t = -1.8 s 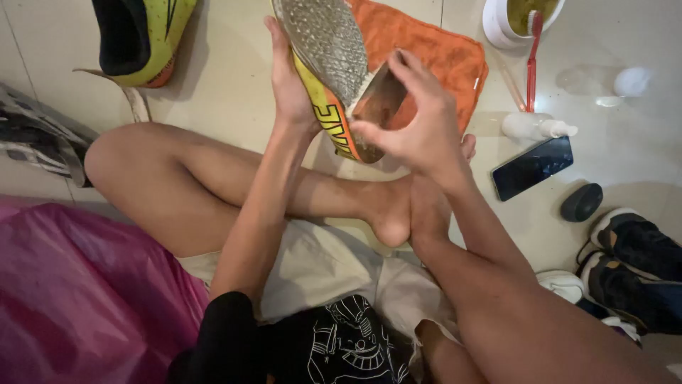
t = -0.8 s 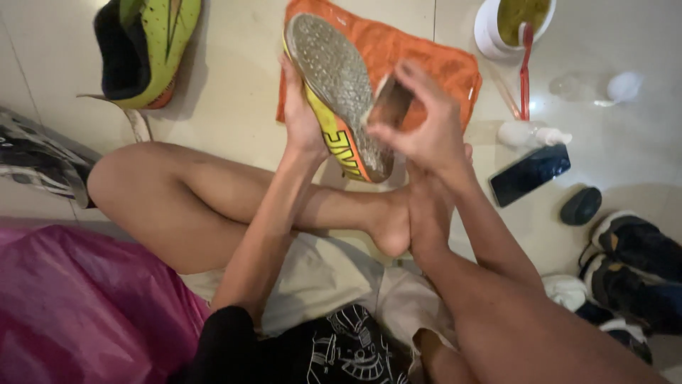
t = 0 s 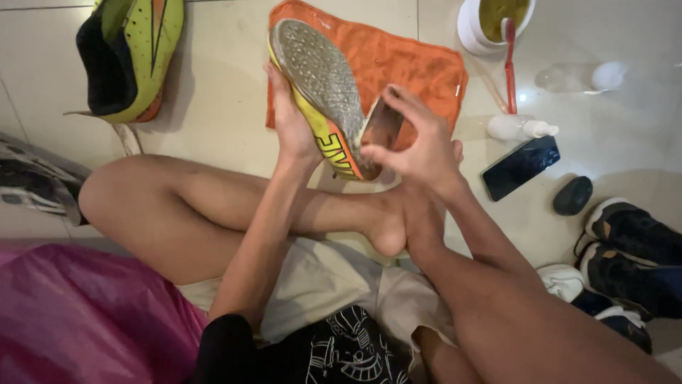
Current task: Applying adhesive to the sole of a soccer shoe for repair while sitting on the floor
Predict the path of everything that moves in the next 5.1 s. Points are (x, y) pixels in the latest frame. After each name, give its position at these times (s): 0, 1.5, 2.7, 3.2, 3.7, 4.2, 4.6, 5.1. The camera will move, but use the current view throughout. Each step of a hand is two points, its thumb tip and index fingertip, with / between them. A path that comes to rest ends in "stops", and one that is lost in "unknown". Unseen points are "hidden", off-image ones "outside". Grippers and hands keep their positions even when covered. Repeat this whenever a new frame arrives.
yellow Nike soccer shoe: (324, 99) (313, 72) (322, 54) (312, 52) (309, 48) (304, 47) (307, 47) (316, 50)
brown wooden shoe brush: (380, 127) (379, 99) (373, 102) (368, 110) (360, 120) (362, 117) (375, 96) (382, 86)
left hand: (270, 73)/(307, 47) (264, 21)/(301, 21) (312, 45)/(320, 62) (290, 51)/(314, 70) (281, 48)/(312, 58) (272, 50)/(305, 70) (276, 53)/(308, 73) (291, 54)/(320, 79)
right hand: (366, 154)/(384, 95) (358, 115)/(385, 73) (354, 121)/(375, 68) (343, 160)/(367, 78) (339, 171)/(355, 88) (340, 167)/(360, 86) (350, 135)/(378, 59) (355, 120)/(387, 48)

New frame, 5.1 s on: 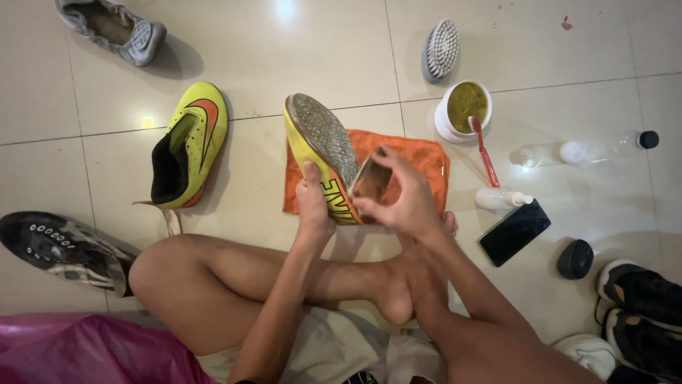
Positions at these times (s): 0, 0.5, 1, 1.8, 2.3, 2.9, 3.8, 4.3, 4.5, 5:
brown wooden shoe brush: (372, 180) (375, 181) (375, 182) (361, 201) stops
right hand: (353, 207)/(373, 154) (356, 207)/(375, 156) (359, 209)/(377, 160) (343, 239)/(357, 181) (348, 235)/(364, 177) (351, 233)/(368, 177) (347, 227)/(364, 175) (349, 227)/(364, 173) (351, 235)/(365, 180) (349, 232)/(364, 181)

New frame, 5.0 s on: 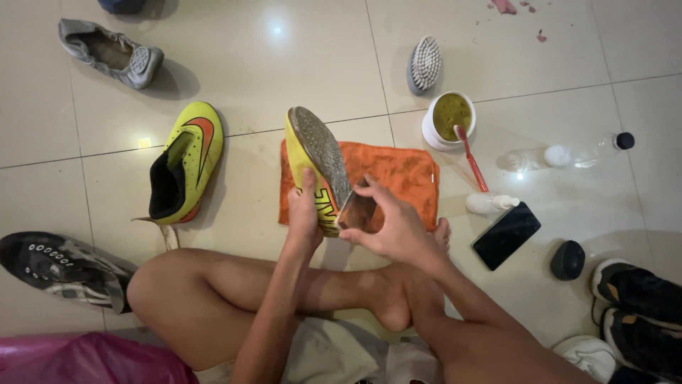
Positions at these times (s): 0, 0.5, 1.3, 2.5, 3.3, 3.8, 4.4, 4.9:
yellow Nike soccer shoe: (320, 171) (318, 169) (325, 172) (318, 168) (323, 170) (326, 170) (332, 174) (336, 177)
brown wooden shoe brush: (357, 207) (359, 205) (364, 193) (355, 204) (362, 193) (363, 195) (373, 200) (368, 209)
left hand: (306, 167)/(318, 184) (304, 169)/(316, 184) (313, 173)/(324, 189) (303, 167)/(316, 186) (313, 171)/(323, 187) (313, 171)/(324, 189) (324, 175)/(330, 194) (325, 179)/(332, 197)
right hand: (342, 239)/(355, 188) (345, 241)/(357, 189) (350, 214)/(363, 171) (339, 238)/(352, 188) (349, 214)/(360, 171) (349, 217)/(362, 175) (360, 227)/(372, 183) (355, 237)/(365, 191)

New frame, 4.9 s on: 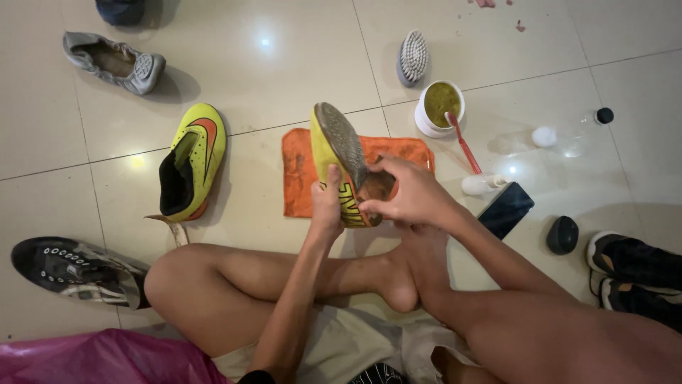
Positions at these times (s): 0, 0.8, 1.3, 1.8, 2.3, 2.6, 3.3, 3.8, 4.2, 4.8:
yellow Nike soccer shoe: (341, 164) (326, 171) (328, 173) (326, 170) (331, 171) (325, 168) (328, 168) (326, 165) (318, 161) (320, 160)
brown wooden shoe brush: (375, 187) (365, 191) (363, 187) (362, 183) (364, 186) (362, 197) (365, 181) (366, 176) (359, 189) (362, 184)
left hand: (331, 166)/(338, 184) (316, 173)/(325, 187) (316, 170)/(326, 188) (313, 171)/(324, 188) (323, 169)/(331, 188) (316, 163)/(327, 182) (320, 164)/(329, 183) (314, 163)/(326, 178) (305, 159)/(319, 175) (305, 161)/(319, 178)
right hand: (364, 214)/(371, 171) (351, 219)/(361, 177) (347, 207)/(360, 171) (349, 206)/(359, 165) (354, 210)/(361, 171) (348, 230)/(354, 185) (352, 204)/(361, 166) (354, 206)/(362, 160) (346, 222)/(355, 175) (350, 215)/(359, 169)

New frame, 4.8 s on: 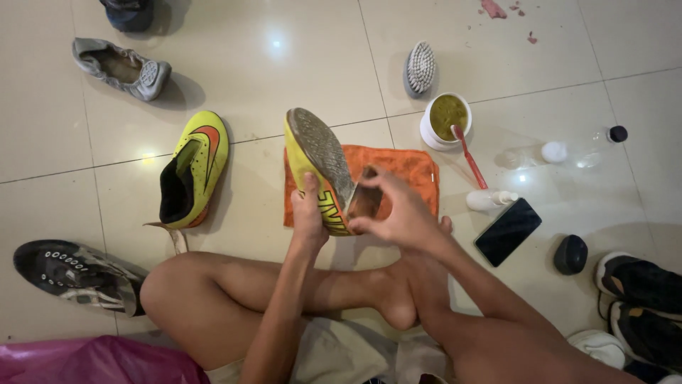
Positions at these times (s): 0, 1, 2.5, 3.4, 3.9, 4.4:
brown wooden shoe brush: (363, 198) (362, 201) (359, 202) (370, 182) stops
left hand: (307, 172)/(321, 189) (308, 171)/(320, 188) (298, 164)/(312, 177) (312, 171)/(328, 186) (312, 169)/(327, 182) (313, 175)/(323, 190)
right hand: (351, 229)/(362, 182) (347, 235)/(357, 186) (346, 239)/(353, 190) (357, 215)/(366, 168) (358, 208)/(367, 158) (355, 213)/(368, 152)

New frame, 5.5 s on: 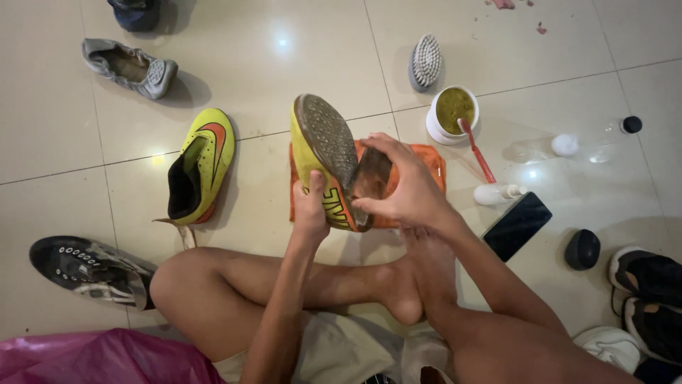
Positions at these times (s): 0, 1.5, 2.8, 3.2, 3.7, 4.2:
yellow Nike soccer shoe: (328, 161) (332, 160) (337, 160) (337, 162) (326, 152) (329, 146)
brown wooden shoe brush: (371, 174) (384, 178) (389, 157) (378, 185) (371, 190) (373, 195)
left hand: (313, 169)/(327, 182) (304, 159)/(329, 169) (306, 158)/(333, 154) (298, 152)/(325, 141) (308, 156)/(329, 162) (313, 146)/(327, 147)
right hand: (355, 212)/(361, 141) (362, 208)/(376, 142) (362, 187)/(386, 125) (358, 228)/(362, 164) (354, 221)/(363, 162) (361, 234)/(368, 164)

